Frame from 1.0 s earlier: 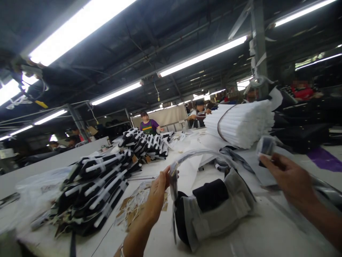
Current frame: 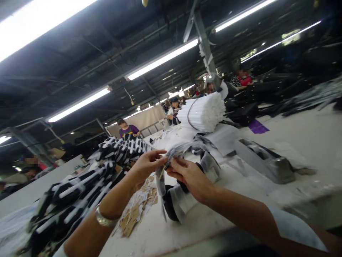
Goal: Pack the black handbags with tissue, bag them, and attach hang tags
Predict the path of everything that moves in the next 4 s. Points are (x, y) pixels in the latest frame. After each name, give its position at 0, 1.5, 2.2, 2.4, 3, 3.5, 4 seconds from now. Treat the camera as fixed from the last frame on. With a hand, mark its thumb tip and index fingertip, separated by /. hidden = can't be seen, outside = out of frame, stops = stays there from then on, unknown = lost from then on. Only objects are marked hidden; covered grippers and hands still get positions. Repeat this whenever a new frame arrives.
black handbag wrapped in white tissue: (188, 191) (180, 192) (181, 194) (180, 194) (180, 196) (179, 199) (175, 206)
coiled strap in clear wrap: (170, 161) (161, 162) (164, 161) (162, 162) (163, 163) (162, 167) (170, 166)
short flat strap with buckle: hidden hidden (213, 148) (214, 163) (231, 185) (222, 182) (161, 185)
left hand: (171, 158)/(169, 153) (156, 161)/(155, 159) (159, 161)/(157, 158) (158, 162)/(157, 159) (158, 164)/(158, 161) (156, 164)/(159, 162) (166, 173)/(167, 169)
right hand: (169, 161)/(166, 160) (214, 166)/(217, 165) (213, 150)/(214, 151) (218, 168)/(213, 163) (237, 189)/(238, 190) (221, 183)/(220, 181) (166, 174)/(168, 182)

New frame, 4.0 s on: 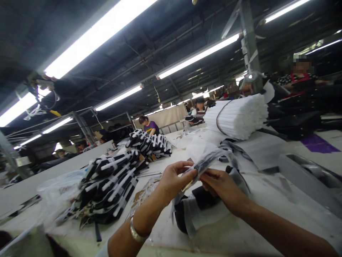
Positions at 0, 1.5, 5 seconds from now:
black handbag wrapped in white tissue: (206, 206) (202, 205) (209, 199)
coiled strap in clear wrap: (202, 164) (203, 160) (201, 157)
short flat strap with buckle: (191, 181) (194, 175) (190, 172)
right hand: (197, 171)/(197, 181) (208, 171)/(203, 166) outside

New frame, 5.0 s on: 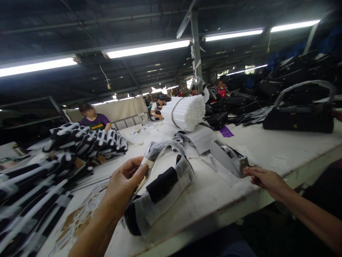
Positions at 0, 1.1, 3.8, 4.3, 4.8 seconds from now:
coiled strap in clear wrap: (155, 151) (157, 153) (158, 165) stops
short flat strap with buckle: (143, 170) (148, 171) (135, 179) stops
piece of clear tape: (243, 165) (153, 167) hidden hidden hidden
hang tag with string: hidden hidden (107, 159) (138, 153) (153, 163)
left hand: (149, 165)/(147, 160) (155, 170)/(152, 165) (104, 138)/(104, 142) (117, 111)/(117, 116) (128, 123)/(125, 128)
right hand: (246, 168)/(246, 171) (155, 169)/(161, 177) (156, 152)/(154, 147) (122, 140)/(124, 140) (159, 157)/(154, 149)

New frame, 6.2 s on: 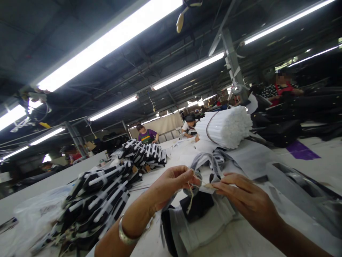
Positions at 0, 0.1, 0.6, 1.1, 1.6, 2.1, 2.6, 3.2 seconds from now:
black handbag wrapped in white tissue: (200, 220) (200, 220) (200, 220) (200, 220) (200, 220) (196, 209) (190, 217) (190, 217)
hang tag with string: (207, 188) (209, 189) (206, 201) (220, 223) (192, 222) (183, 209) (180, 218) (167, 199)
left hand: (196, 169)/(195, 181) (193, 166)/(192, 179) (199, 166)/(199, 172) (193, 181)/(192, 185) (170, 185)/(172, 185) (171, 196)/(176, 192) (152, 190)/(156, 185) (159, 198)/(161, 181)
right hand: (223, 190)/(214, 186) (226, 191)/(214, 188) (215, 202)/(209, 177) (206, 207)/(198, 201) (178, 202)/(179, 210) (173, 198)/(175, 199) (182, 217)/(178, 211) (169, 195)/(163, 177)

